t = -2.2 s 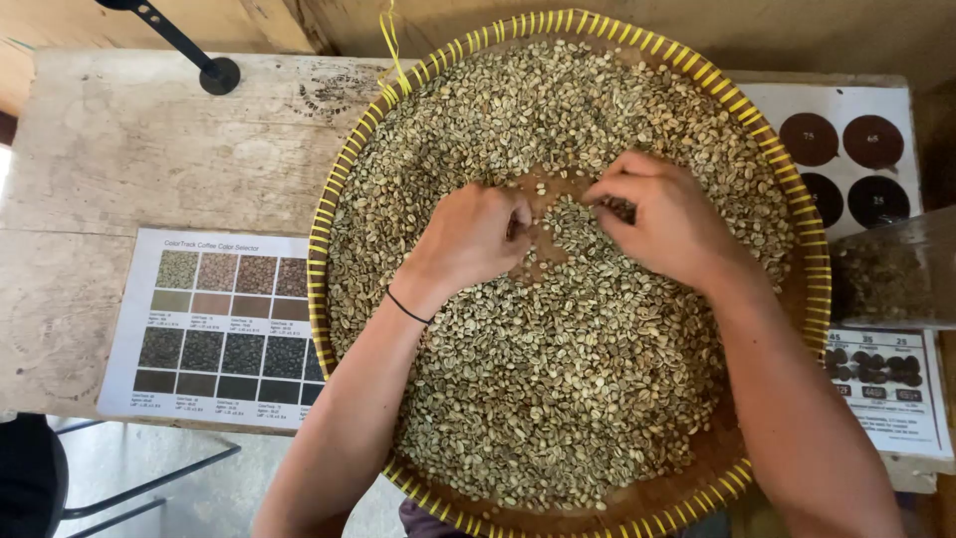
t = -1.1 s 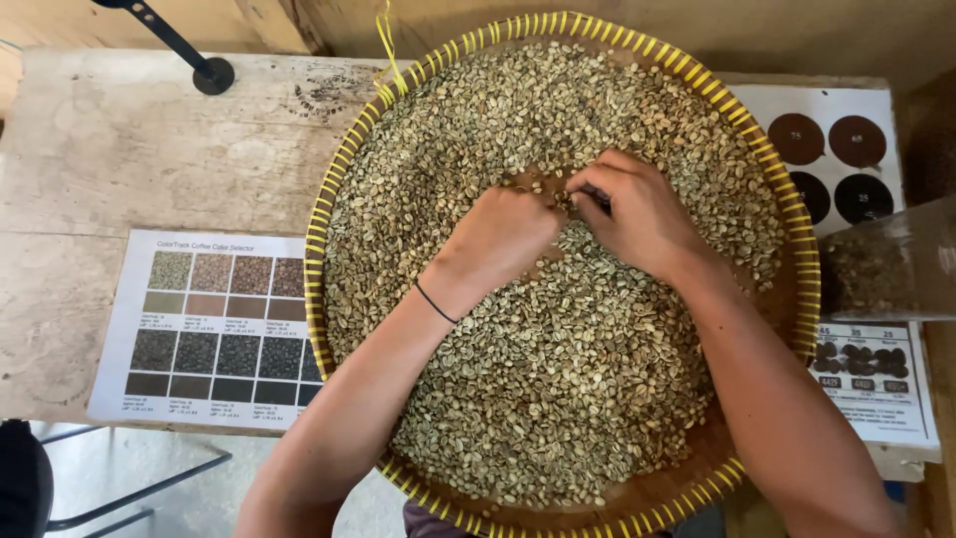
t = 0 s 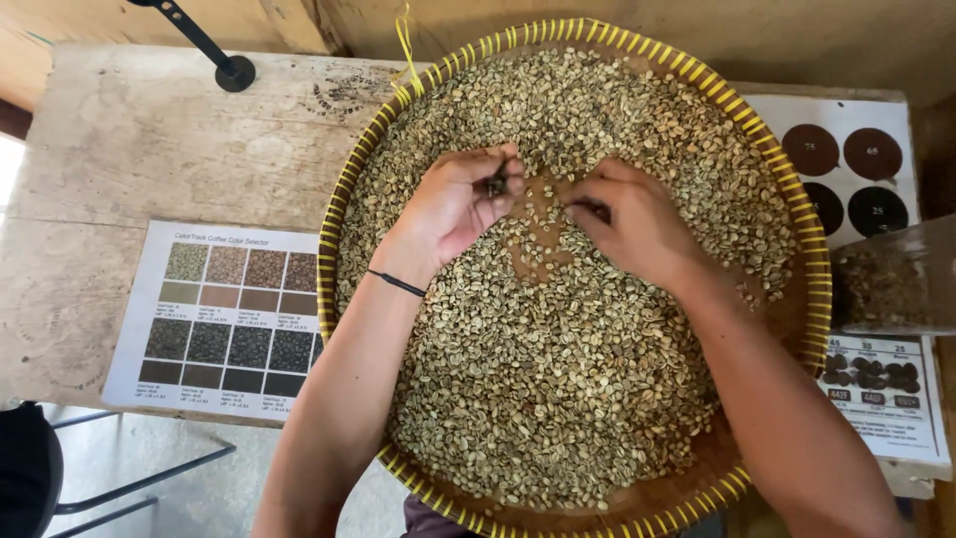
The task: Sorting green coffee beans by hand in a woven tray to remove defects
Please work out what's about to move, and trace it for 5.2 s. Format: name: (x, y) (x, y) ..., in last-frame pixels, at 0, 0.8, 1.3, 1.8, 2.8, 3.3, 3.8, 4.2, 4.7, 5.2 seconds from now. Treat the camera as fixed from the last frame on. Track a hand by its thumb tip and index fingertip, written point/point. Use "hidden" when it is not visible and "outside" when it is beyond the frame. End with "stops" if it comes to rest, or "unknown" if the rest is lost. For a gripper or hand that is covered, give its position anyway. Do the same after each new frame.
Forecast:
handful of dark defective coffee beans: (494, 185) hidden hidden (472, 189) hidden hidden hidden hidden hidden hidden
left hand: (500, 155)/(516, 154) (447, 140)/(452, 154) (431, 142)/(452, 153) (492, 196)/(494, 192) (538, 242)/(544, 230) (533, 230)/(533, 236) (545, 234)/(536, 224) (543, 228)/(545, 221) (542, 219)/(539, 211) (520, 207)/(519, 205)
right hand: (576, 217)/(570, 208) (539, 248)/(513, 241) (463, 337)/(427, 260) (612, 182)/(599, 174) (616, 195)/(607, 188) (591, 222)/(583, 218) (622, 214)/(612, 217) (596, 240)/(595, 240) (592, 221)/(582, 221) (556, 276)/(516, 246)

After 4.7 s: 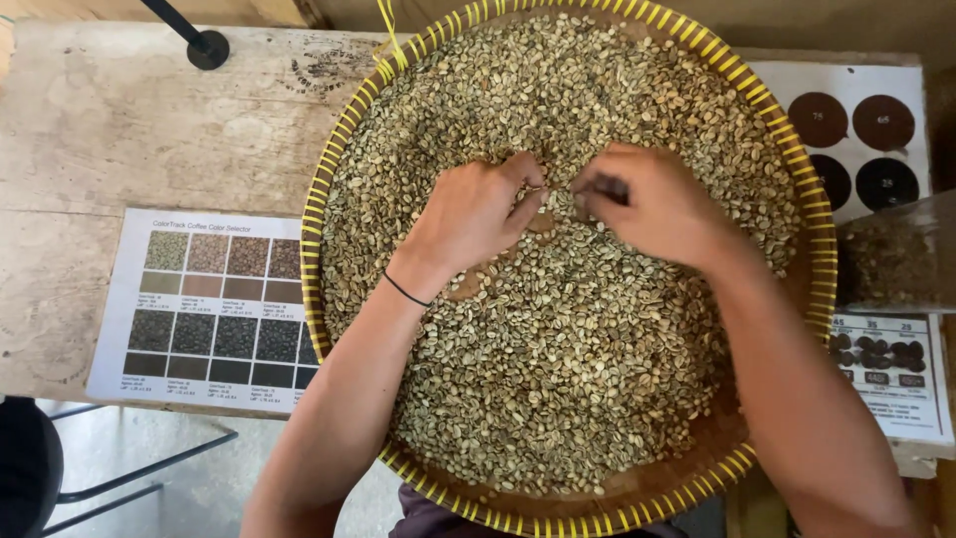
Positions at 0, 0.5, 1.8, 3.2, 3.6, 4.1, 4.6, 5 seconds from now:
handful of dark defective coffee beans: hidden hidden (550, 238) hidden (530, 203) (538, 212) (547, 222) (554, 230)
left hand: (539, 195)/(535, 187) (516, 183)/(514, 181) (558, 241)/(567, 247) (546, 174)/(556, 202) (536, 172)/(560, 172) (546, 189)/(570, 197) (550, 200)/(575, 205) (575, 199)/(589, 204)
right hand: (591, 197)/(581, 196) (553, 254)/(511, 224) (610, 287)/(615, 292) (628, 245)/(614, 237) (625, 275)/(621, 258) (598, 264)/(598, 250) (587, 269)/(590, 253) (594, 257)/(597, 245)

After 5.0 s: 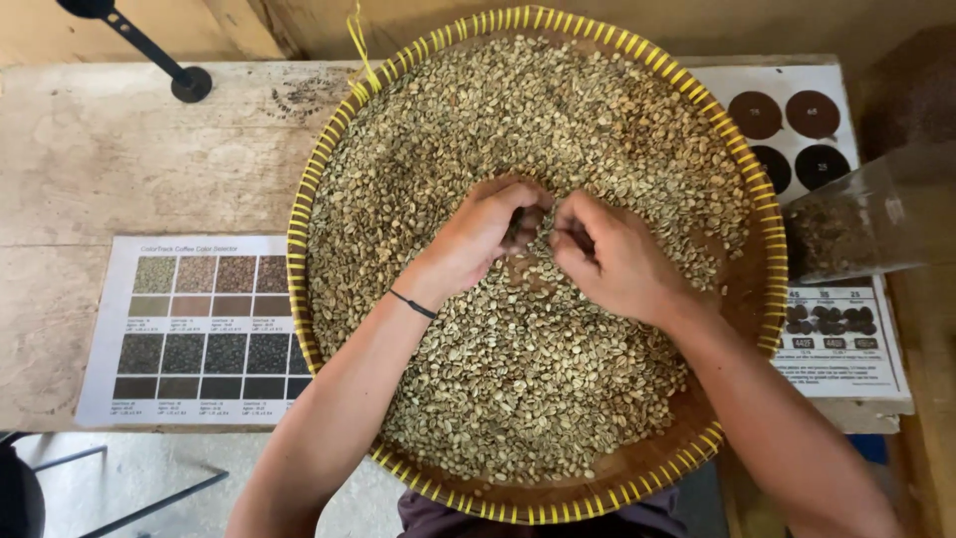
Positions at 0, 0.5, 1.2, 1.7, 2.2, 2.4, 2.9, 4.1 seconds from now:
left hand: (538, 196)/(551, 200) (519, 191)/(533, 200) (446, 135)/(470, 130) (505, 216)/(517, 204) (515, 216)/(506, 217) (499, 179)/(500, 173) (501, 182)/(510, 210) (530, 196)/(539, 227)
right hand: (561, 249)/(563, 237) (569, 201)/(543, 213) (484, 332)/(441, 282) (553, 225)/(534, 225) (549, 216)/(546, 215) (537, 226)/(538, 220) (572, 288)/(560, 290) (578, 289)/(571, 280)

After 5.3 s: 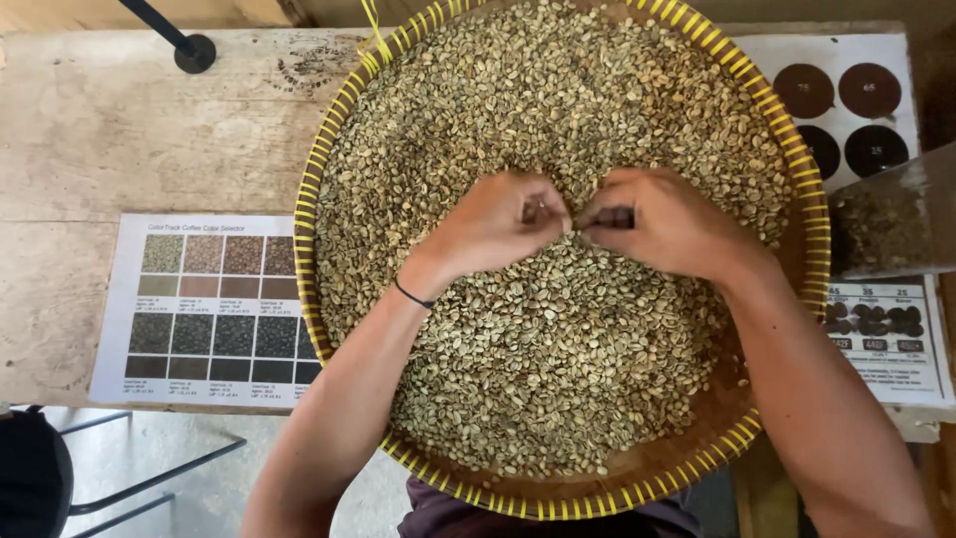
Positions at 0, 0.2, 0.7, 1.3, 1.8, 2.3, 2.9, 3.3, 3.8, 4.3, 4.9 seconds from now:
handful of dark defective coffee beans: hidden hidden hidden hidden hidden (536, 205) (590, 176) hidden hidden hidden hidden
left hand: (563, 227)/(560, 229) (571, 247)/(570, 236) (545, 239)/(554, 230) (566, 258)/(567, 252) (544, 170)/(552, 205) (541, 164)/(574, 180) (596, 190)/(625, 143) (684, 269)/(695, 148) (642, 232)/(652, 175) (643, 231)/(648, 183) (521, 201)/(506, 150)
right hand: (594, 234)/(593, 232) (602, 228)/(595, 224) (588, 268)/(581, 254) (601, 233)/(596, 232) (592, 243)/(579, 238) (577, 192)/(569, 191) (563, 140)/(521, 170) (527, 196)/(509, 208) (758, 190)/(783, 267) outside/(953, 168) (619, 324)/(663, 231)

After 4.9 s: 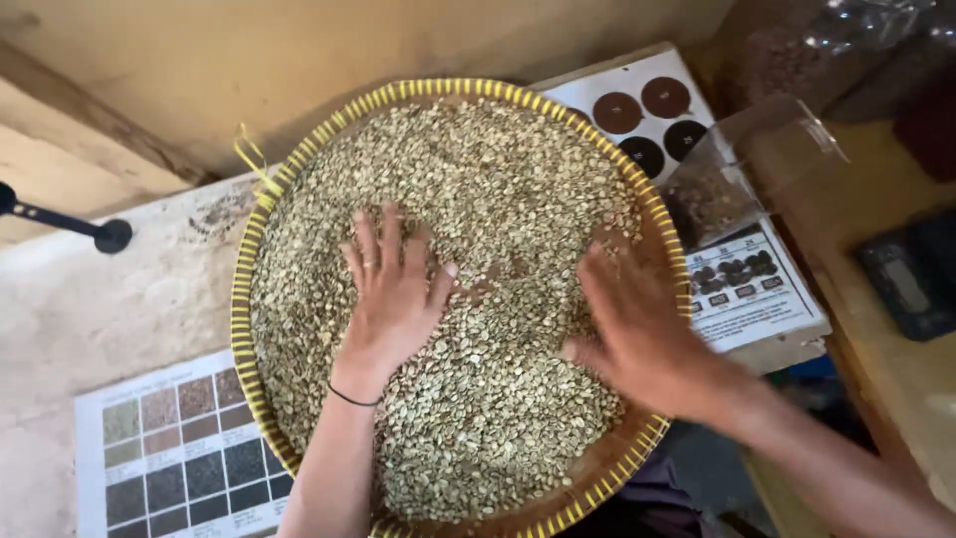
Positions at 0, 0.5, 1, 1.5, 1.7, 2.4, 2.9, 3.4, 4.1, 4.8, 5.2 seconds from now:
left hand: (452, 264)/(432, 223) (431, 221)/(409, 194) (454, 223)/(446, 200) (530, 277)/(536, 273) (530, 295)/(543, 289) (537, 300)/(542, 302) (525, 260)/(524, 262) (529, 259)/(555, 275) (463, 249)/(460, 270) (488, 294)/(495, 286) (496, 282)/(498, 286)
right hand: (557, 348)/(573, 263) (418, 322)/(425, 252) (487, 249)/(454, 233) (587, 225)/(547, 234) (598, 255)/(570, 259) (621, 273)/(606, 263) (607, 299)/(609, 292) (549, 295)/(546, 295) (546, 296)/(540, 289) (533, 283)/(526, 276) (550, 257)/(525, 256)

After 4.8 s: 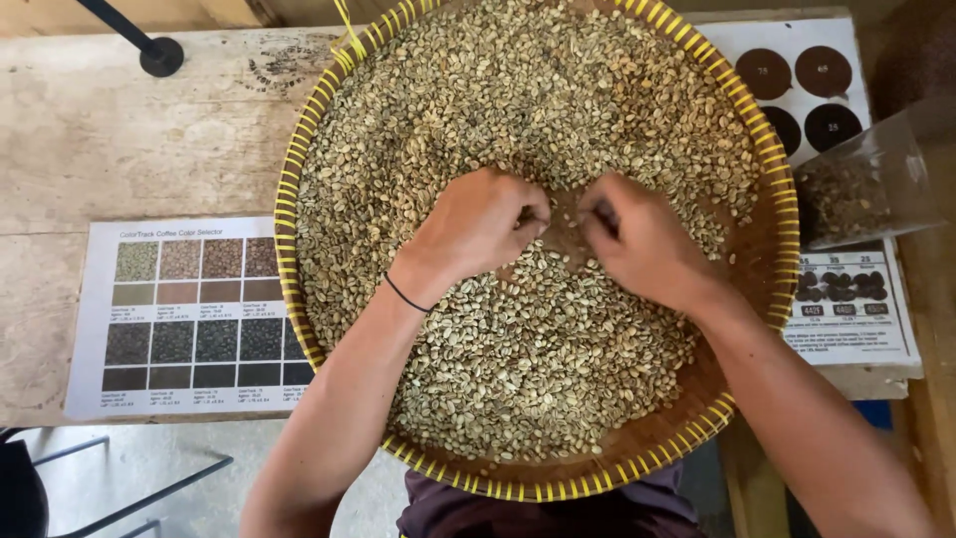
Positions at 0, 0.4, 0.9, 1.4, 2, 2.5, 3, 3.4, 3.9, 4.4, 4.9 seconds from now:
left hand: (536, 233)/(544, 226) (547, 221)/(547, 227) (521, 161)/(541, 185) (519, 216)/(523, 231) (526, 226)/(530, 222) (516, 162)/(528, 185) (515, 185)/(531, 199) (516, 252)/(523, 250) (523, 219)/(524, 217) (527, 254)/(532, 249) (519, 243)/(525, 236)
right hand: (586, 231)/(579, 222) (617, 202)/(589, 197) (561, 224)/(566, 214) (602, 202)/(600, 203) (558, 223)/(546, 216) (541, 253)/(532, 242) (548, 238)/(535, 233) (575, 206)/(558, 219) (552, 249)/(546, 241) (570, 255)/(552, 254) (553, 278)/(545, 271)

